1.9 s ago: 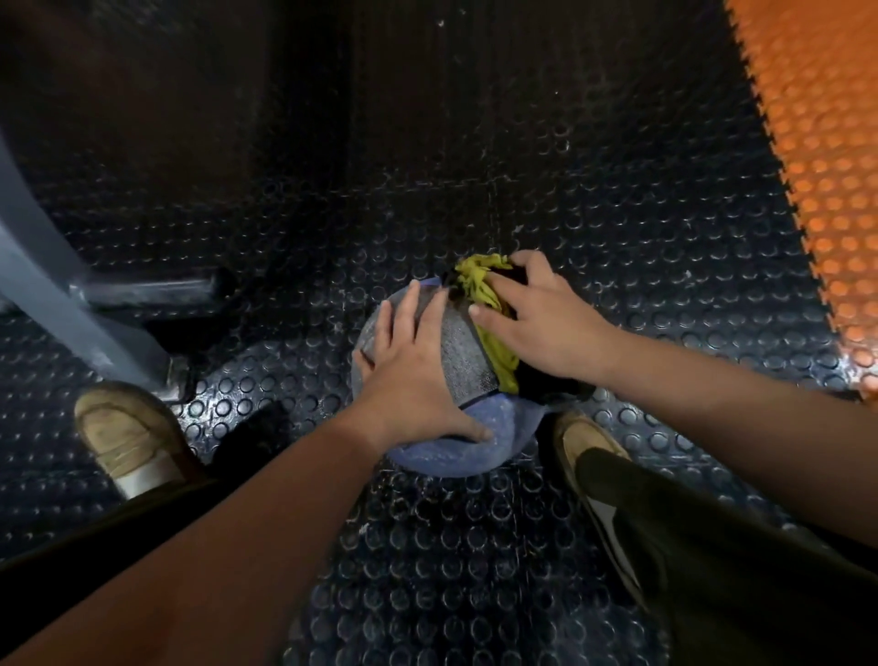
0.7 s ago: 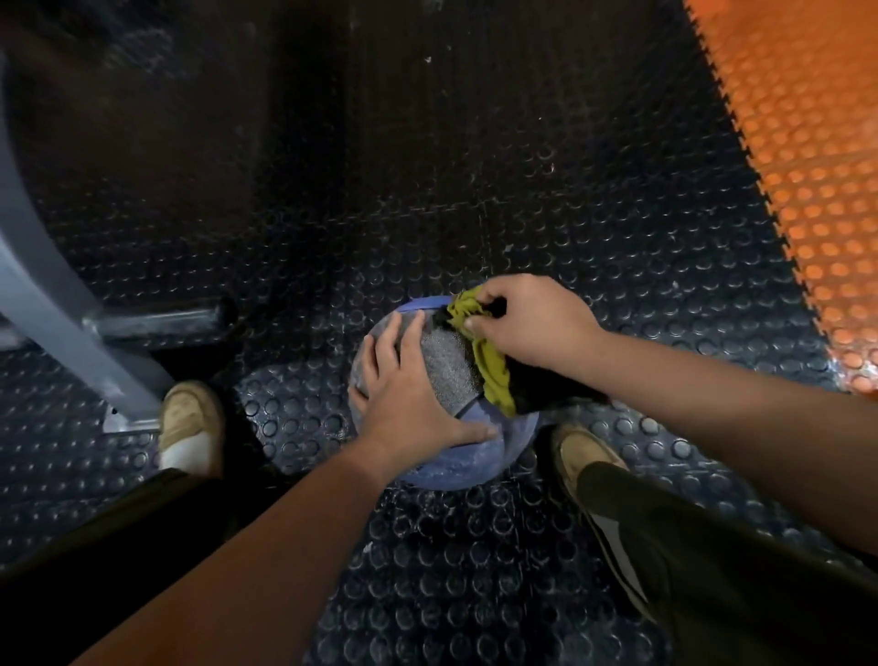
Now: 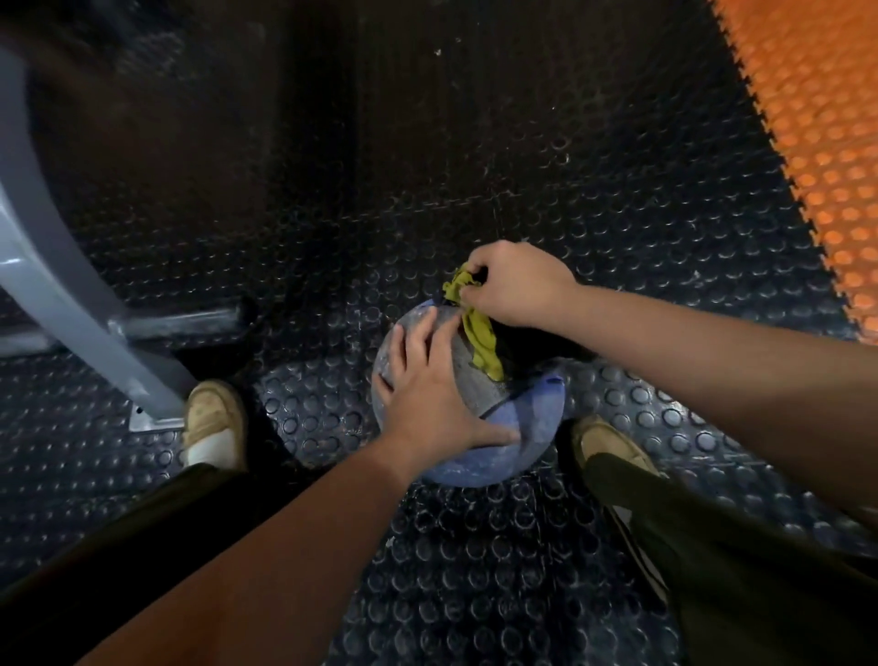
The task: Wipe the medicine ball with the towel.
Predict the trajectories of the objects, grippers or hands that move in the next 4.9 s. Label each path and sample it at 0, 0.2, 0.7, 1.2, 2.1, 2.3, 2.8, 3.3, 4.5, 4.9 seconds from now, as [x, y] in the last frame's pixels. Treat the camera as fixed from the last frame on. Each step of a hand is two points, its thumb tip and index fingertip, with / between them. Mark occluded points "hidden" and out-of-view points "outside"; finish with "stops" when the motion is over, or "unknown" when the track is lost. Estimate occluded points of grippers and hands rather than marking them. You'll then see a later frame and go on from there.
blue and grey medicine ball: [468, 390] [460, 387] [466, 397] [459, 389] [460, 395] [459, 395] [455, 392] [444, 391] stops
black and yellow-green towel: [498, 324] [515, 360] [489, 332] [523, 399] [485, 355] [491, 346] [483, 364] [485, 398] [441, 329] [492, 321]
left hand: [523, 431]/[460, 306] [509, 424]/[441, 300] [517, 442]/[438, 316] [495, 429]/[436, 297] [513, 437]/[415, 316] [507, 435]/[419, 309] [495, 433]/[410, 311] [457, 424]/[398, 310] [481, 451]/[393, 327] [475, 439]/[393, 321]
right hand: [459, 284]/[466, 284] [474, 319]/[475, 316] [446, 290]/[446, 293] [477, 363]/[479, 352] [447, 315]/[454, 315] [445, 310]/[459, 315] [444, 322]/[452, 325] [446, 351]/[456, 351] [433, 343]/[427, 313] [473, 303]/[473, 297]

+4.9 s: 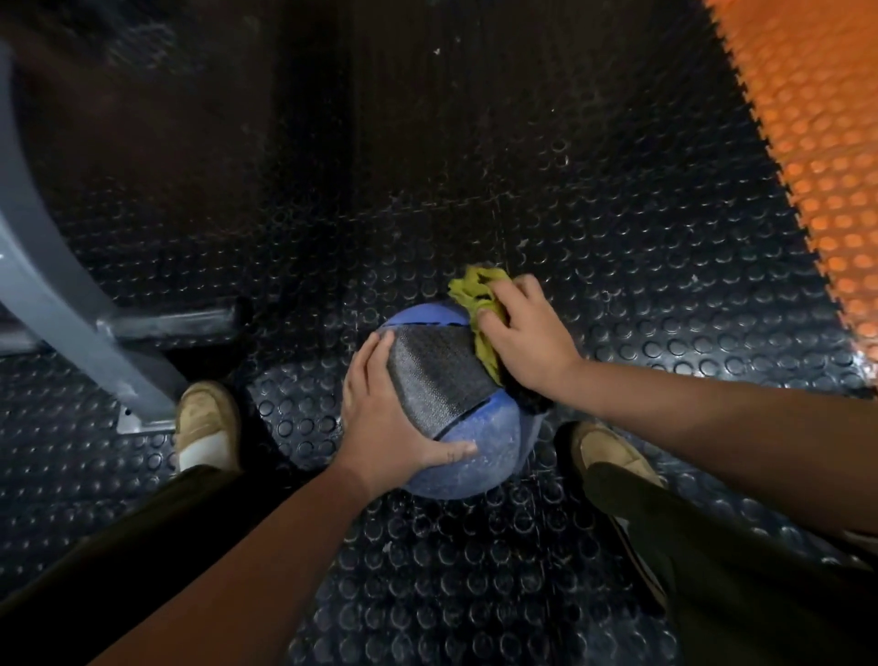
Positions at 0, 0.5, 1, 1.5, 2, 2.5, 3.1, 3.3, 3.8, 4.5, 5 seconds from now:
blue and grey medicine ball: [447, 400] [441, 402] [456, 398] [445, 404] [489, 395] [486, 384] [481, 387] [474, 390] [469, 371] [469, 370] [477, 384]
black and yellow-green towel: [495, 325] [489, 329] [431, 309] [537, 353] [543, 317] [543, 362] [520, 340] [513, 374] [511, 348] [511, 356] [489, 307]
left hand: [479, 446]/[395, 325] [473, 457]/[392, 326] [499, 440]/[410, 317] [476, 465]/[399, 331] [548, 444]/[485, 298] [531, 417]/[476, 286] [523, 432]/[456, 299] [508, 431]/[440, 299] [494, 378]/[429, 276] [497, 371]/[423, 277] [516, 419]/[432, 301]
right hand: [476, 307]/[476, 301] [478, 328]/[479, 299] [418, 299]/[427, 287] [525, 328]/[524, 332] [507, 275]/[502, 259] [530, 382]/[534, 339] [493, 325]/[485, 287] [521, 409]/[511, 360] [509, 368]/[499, 328] [512, 385]/[503, 360] [454, 280]/[460, 278]

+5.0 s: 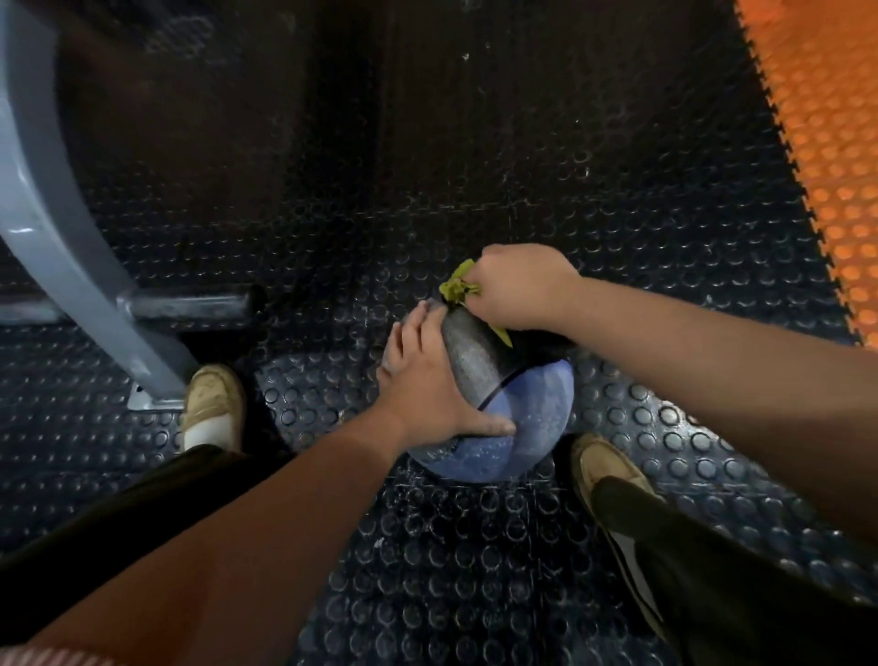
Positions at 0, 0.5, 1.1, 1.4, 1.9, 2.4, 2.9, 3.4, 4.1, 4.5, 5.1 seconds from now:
blue and grey medicine ball: [479, 386] [469, 382] [463, 393] [474, 402] [473, 395] [471, 398] [477, 408] [477, 402] [474, 411] [480, 397] [470, 402]
black and yellow-green towel: [497, 310] [491, 361] [497, 380] [497, 342] [499, 396] [499, 382] [504, 334] [493, 331] [481, 331] [518, 347] [506, 369]
left hand: [515, 424]/[441, 300] [495, 410]/[442, 288] [486, 447]/[439, 297] [499, 469]/[445, 323] [491, 452]/[451, 302] [497, 454]/[452, 309] [512, 469]/[452, 323] [519, 452]/[445, 316] [525, 457]/[430, 332] [536, 438]/[455, 311] [516, 449]/[429, 317]
right hand: [463, 281]/[470, 280] [488, 386]/[475, 364] [496, 396]/[480, 377] [470, 321]/[473, 319] [495, 410]/[487, 408] [482, 391]/[499, 392] [449, 295]/[464, 278] [483, 338]/[485, 312] [451, 305]/[447, 303] [488, 337]/[494, 343] [471, 360]/[466, 366]

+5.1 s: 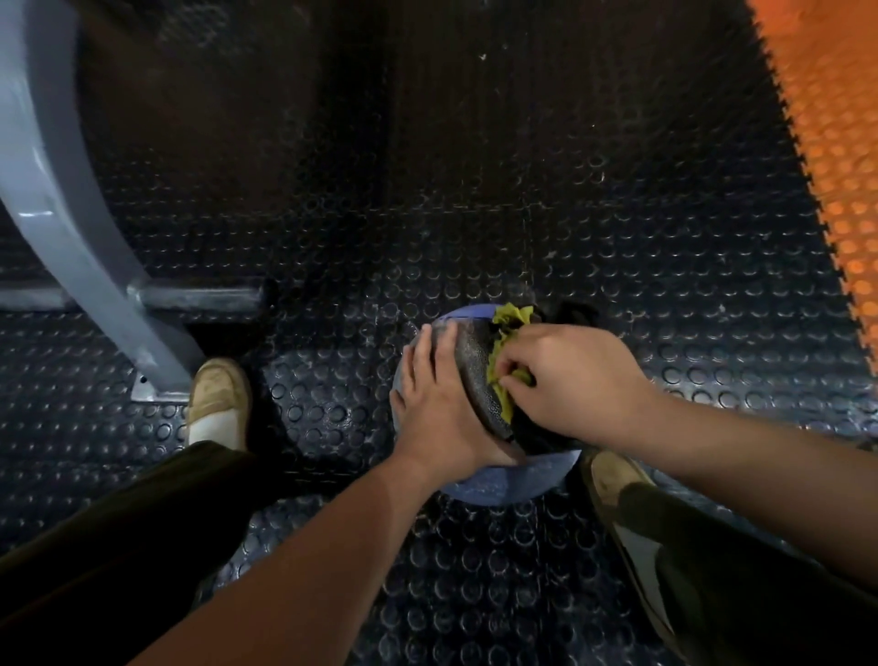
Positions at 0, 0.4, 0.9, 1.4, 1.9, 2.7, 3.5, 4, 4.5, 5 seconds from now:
blue and grey medicine ball: [490, 404] [496, 402] [494, 399] [492, 399] [496, 402] [488, 395] [499, 401] [524, 410] stops
black and yellow-green towel: [531, 372] [511, 325] [512, 341] [533, 367] [495, 317] [532, 376] [540, 335] [551, 317] [561, 325] [569, 339]
left hand: [536, 453]/[450, 316] [548, 443]/[456, 314] [546, 437]/[455, 312] [535, 429]/[460, 311] [544, 443]/[454, 314] [503, 436]/[469, 299] [533, 445]/[454, 307] [586, 459]/[510, 320] [581, 470]/[515, 328] [576, 464]/[514, 321]
right hand: [496, 362]/[489, 368] [480, 285]/[478, 294] [472, 323]/[474, 330] [509, 375]/[506, 379] [459, 283]/[454, 289] [532, 413]/[512, 409] [520, 353]/[521, 313] [539, 297]/[512, 295] [534, 307]/[526, 309] [536, 342]/[531, 335]

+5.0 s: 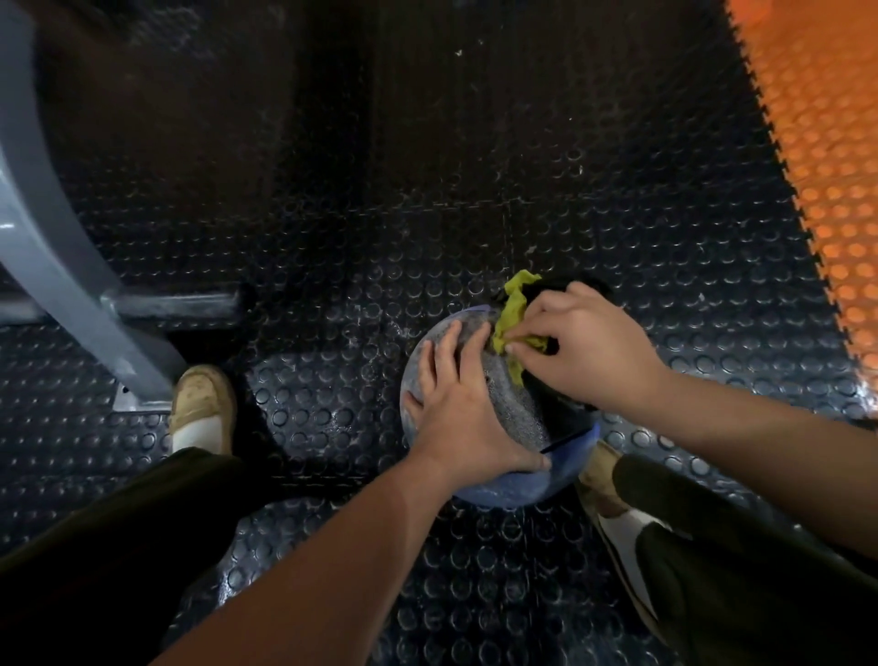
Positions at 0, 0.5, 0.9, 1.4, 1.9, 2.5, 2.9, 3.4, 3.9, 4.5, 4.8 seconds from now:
blue and grey medicine ball: [501, 406] [499, 406] [499, 402] [502, 401] [490, 398] [487, 397] [491, 395] [484, 400] [481, 394] [497, 381] [498, 382]
black and yellow-green towel: [542, 334] [547, 339] [524, 315] [520, 313] [511, 338] [516, 348] [509, 308] [497, 310] [509, 337] [554, 318] [536, 293]
left hand: [552, 458]/[488, 317] [545, 463]/[480, 318] [545, 447]/[478, 309] [546, 451]/[479, 313] [525, 441]/[458, 307] [517, 427]/[466, 304] [527, 431]/[461, 304] [511, 446]/[447, 314] [500, 428]/[451, 302] [535, 408]/[482, 281] [530, 434]/[476, 288]
right hand: [509, 338]/[505, 331] [513, 366]/[505, 358] [500, 296]/[504, 311] [492, 281]/[488, 296] [480, 354]/[488, 366] [489, 389]/[496, 404] [473, 280]/[471, 291] [463, 299]/[452, 297] [484, 387]/[492, 399] [521, 352]/[518, 329] [494, 303]/[500, 274]

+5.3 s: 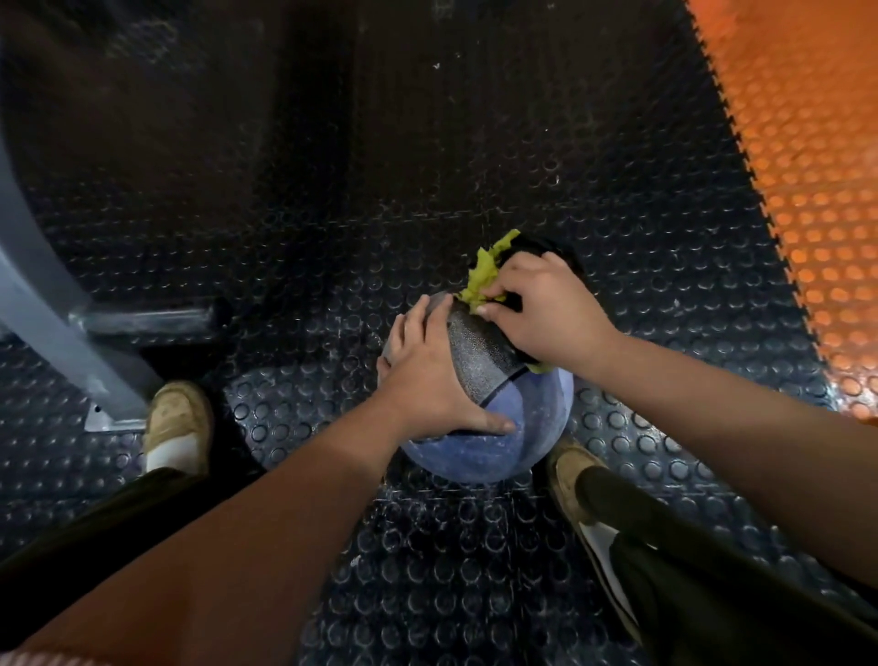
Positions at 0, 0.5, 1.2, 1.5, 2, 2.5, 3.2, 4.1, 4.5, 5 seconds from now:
black and yellow-green towel: [513, 284] [523, 303] [566, 326] [527, 322] [499, 320] [507, 285] [507, 301] [509, 297] [529, 317] [521, 321]
left hand: [512, 425]/[447, 291] [511, 420]/[438, 292] [518, 403]/[442, 285] [499, 426]/[428, 301] [500, 437]/[433, 303] [512, 398]/[438, 286] [503, 400]/[435, 289] [515, 407]/[441, 293] [512, 408]/[450, 291] [505, 407]/[450, 293]
right hand: [478, 306]/[485, 294] [489, 337]/[488, 332] [533, 318]/[535, 308] [491, 370]/[487, 363] [467, 375]/[464, 365] [461, 320]/[466, 306] [480, 379]/[473, 339] [476, 326]/[473, 295] [491, 366]/[488, 353] [485, 380]/[479, 369]

